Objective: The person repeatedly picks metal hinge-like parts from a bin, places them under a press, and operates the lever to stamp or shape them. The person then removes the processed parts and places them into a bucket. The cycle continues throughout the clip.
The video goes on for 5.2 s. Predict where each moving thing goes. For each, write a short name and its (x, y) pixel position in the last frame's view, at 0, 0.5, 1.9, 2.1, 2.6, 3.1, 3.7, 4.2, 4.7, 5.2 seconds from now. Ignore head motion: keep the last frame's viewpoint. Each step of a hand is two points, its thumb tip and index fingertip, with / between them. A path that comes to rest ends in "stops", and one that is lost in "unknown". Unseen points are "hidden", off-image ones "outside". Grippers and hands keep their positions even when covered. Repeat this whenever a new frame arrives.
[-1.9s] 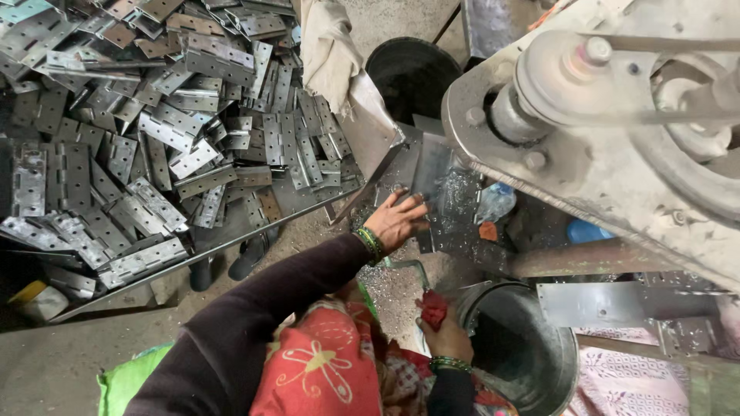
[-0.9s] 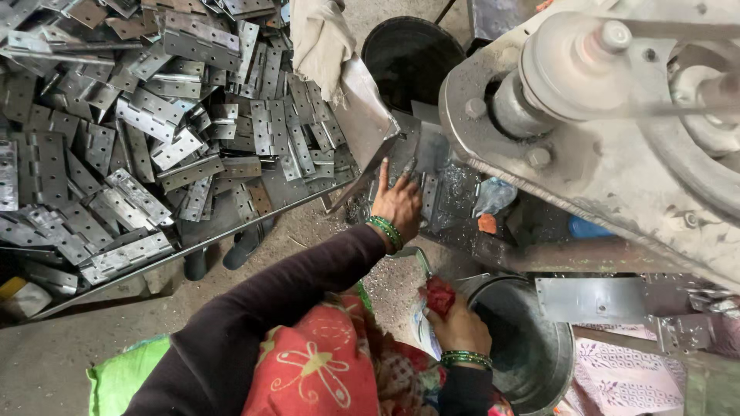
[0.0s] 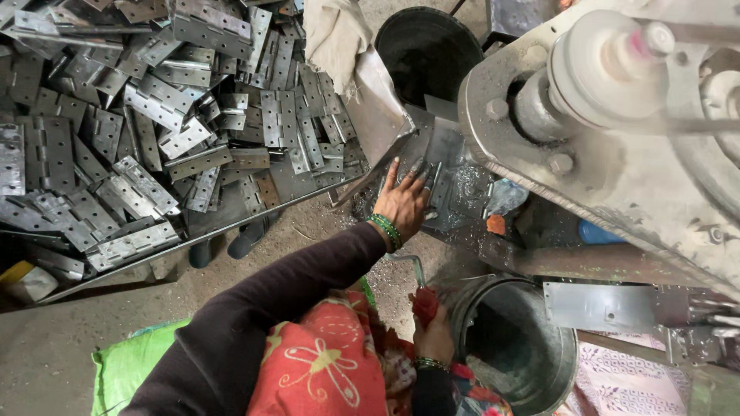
press lever with red cloth grip: (424, 300) (439, 296) (426, 300) (430, 299) (423, 298) stops
steel hinge: (436, 185) (438, 176) (446, 148) (446, 152) (444, 150) hidden hidden hidden hidden hidden
left hand: (420, 204)/(425, 189) (422, 194)/(427, 181) (431, 187)/(435, 167) (424, 197)/(430, 175) (420, 195)/(426, 176) (431, 204)/(435, 173) (314, 178)/(310, 145) (305, 169)/(314, 151) (300, 156)/(279, 120) (301, 150)/(299, 127)
right hand: (416, 317)/(444, 304) (428, 313)/(459, 298) (417, 317)/(444, 298) (422, 317)/(448, 296) (410, 316)/(437, 300) (416, 313)/(437, 294) (409, 311)/(430, 294) stops

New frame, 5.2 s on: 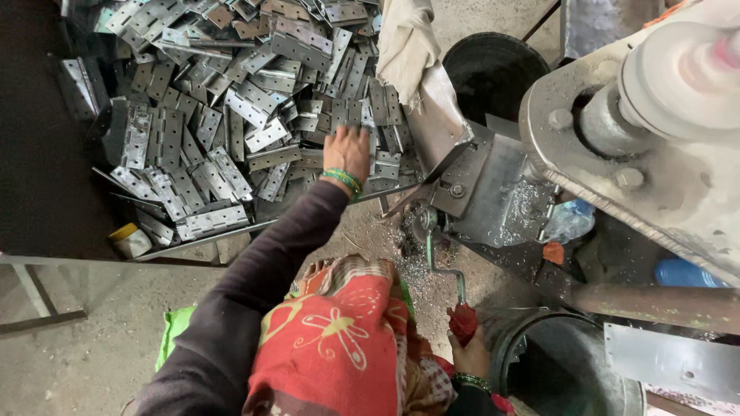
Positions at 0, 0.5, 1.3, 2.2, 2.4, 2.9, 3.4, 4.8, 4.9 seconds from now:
press lever with red cloth grip: (462, 318) (463, 319) (463, 318) (468, 319) (475, 319) (469, 322) (489, 310) (488, 314) (472, 320)
steel hinge: hidden (344, 109) (478, 201) (488, 205) (489, 202) (486, 188) (492, 201) (499, 177) (500, 178)
left hand: (363, 156)/(363, 134) (356, 115)/(356, 103) (459, 215)/(469, 204) (471, 221)/(477, 207) (476, 220)/(481, 203) (465, 207)/(475, 190) (476, 221)/(482, 202) (480, 198)/(485, 187) (478, 198)/(485, 189)
right hand: (449, 333)/(474, 321) (449, 332)/(472, 323) (448, 328)/(475, 318) (454, 328)/(482, 330) (460, 324)/(489, 324) (453, 334)/(484, 327) (479, 332)/(508, 326) (479, 338)/(506, 327) (462, 337)/(493, 326)

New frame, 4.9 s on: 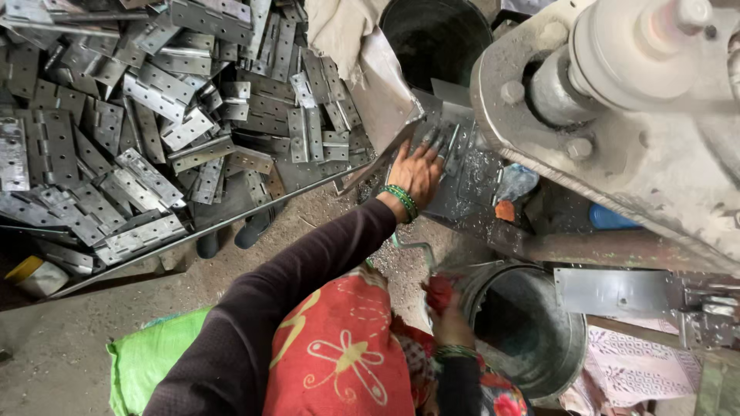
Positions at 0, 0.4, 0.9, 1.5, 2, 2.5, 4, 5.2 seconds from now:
press lever with red cloth grip: (438, 288) (453, 281) (438, 289) (431, 290) (431, 289) (443, 287) (453, 279) (457, 273)
steel hinge: hidden hidden hidden (435, 202) (457, 164) (445, 182) stops
left hand: (432, 171)/(437, 160) (437, 167)/(442, 153) (441, 157)/(447, 138) (415, 212)/(429, 201) (455, 177)/(452, 165) (440, 205)/(437, 178) (430, 204)/(433, 182) (433, 198)/(434, 176)
right hand: (431, 307)/(458, 290) (450, 308)/(476, 292) (428, 305)/(453, 288) (421, 302)/(449, 290) (418, 298)/(445, 289) (431, 303)/(456, 288) (444, 299)/(469, 288) (451, 295)/(476, 283)

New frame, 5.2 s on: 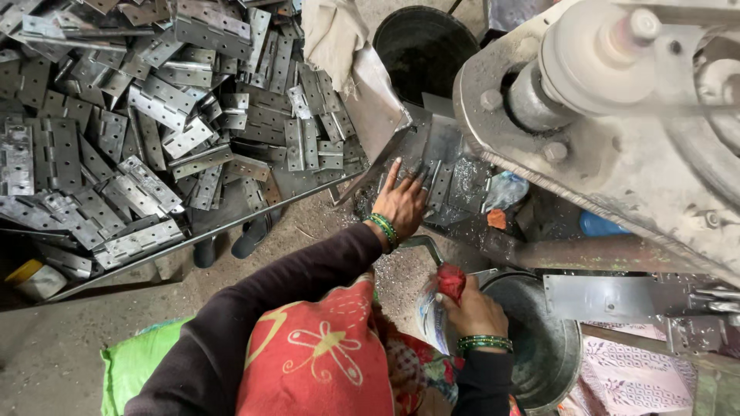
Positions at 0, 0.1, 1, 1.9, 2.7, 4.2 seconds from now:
press lever with red cloth grip: (449, 278) (446, 284) (429, 296) (448, 281) (448, 282) (426, 296)
steel hinge: (435, 184) (436, 184) (433, 177) (434, 179) (440, 169) (443, 154)
left hand: (425, 204)/(426, 183) (422, 205)/(423, 187) (420, 204)/(426, 183) (418, 207)/(421, 187) (426, 190)/(427, 177) (423, 180)/(430, 173)
right hand: (443, 300)/(467, 288) (436, 304)/(461, 290) (418, 311)/(447, 299) (441, 304)/(465, 291) (440, 305)/(465, 290) (419, 313)/(446, 298)

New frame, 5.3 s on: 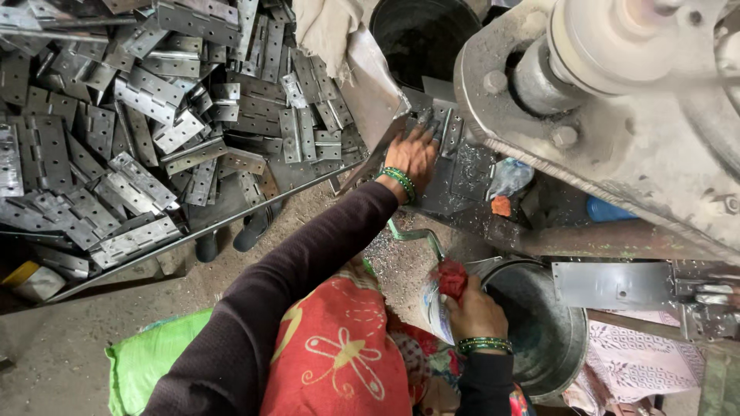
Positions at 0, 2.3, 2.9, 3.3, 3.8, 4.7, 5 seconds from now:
press lever with red cloth grip: (451, 276) hidden hidden (423, 243) (431, 286) stops
steel hinge: hidden (263, 125) (241, 153) (273, 159) (312, 157) (363, 166) (427, 179)
left hand: (429, 151)/(432, 145) (264, 128)/(246, 106) (251, 149)/(233, 144) (280, 165)/(260, 151) (292, 175)/(285, 150) (354, 188)/(363, 167) (427, 234)/(442, 194)

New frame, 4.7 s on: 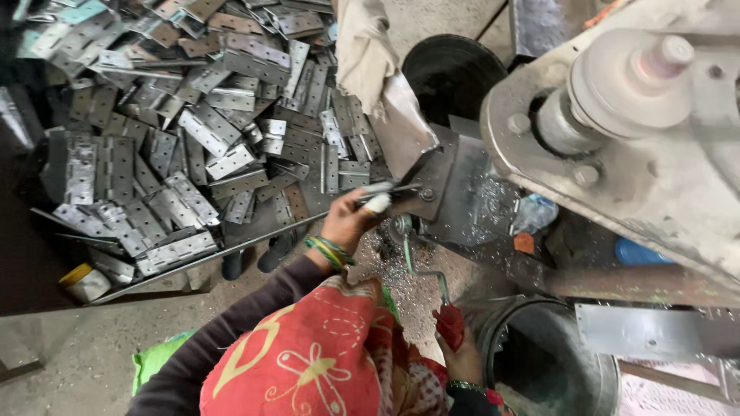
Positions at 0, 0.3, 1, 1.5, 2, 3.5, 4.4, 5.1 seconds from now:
press lever with red cloth grip: (449, 320) (448, 320) (466, 311) (468, 310) (465, 316) (458, 318) (452, 320) (446, 317)
steel hinge: (391, 194) (451, 211) (462, 204) (460, 204) (461, 205) (467, 175) (469, 167) hidden
left hand: (381, 214)/(391, 196) (449, 264)/(465, 225) (450, 224)/(453, 203) (441, 225)/(441, 214) (444, 229)/(447, 212) (453, 201)/(459, 185) (453, 188)/(458, 172) (457, 232)/(467, 226)
right hand: (438, 335)/(456, 324) (439, 336)/(457, 325) (454, 333)/(486, 321) (463, 336)/(488, 324) (452, 336)/(482, 316) (448, 335)/(475, 322) (443, 338)/(467, 326) (434, 328)/(459, 318)

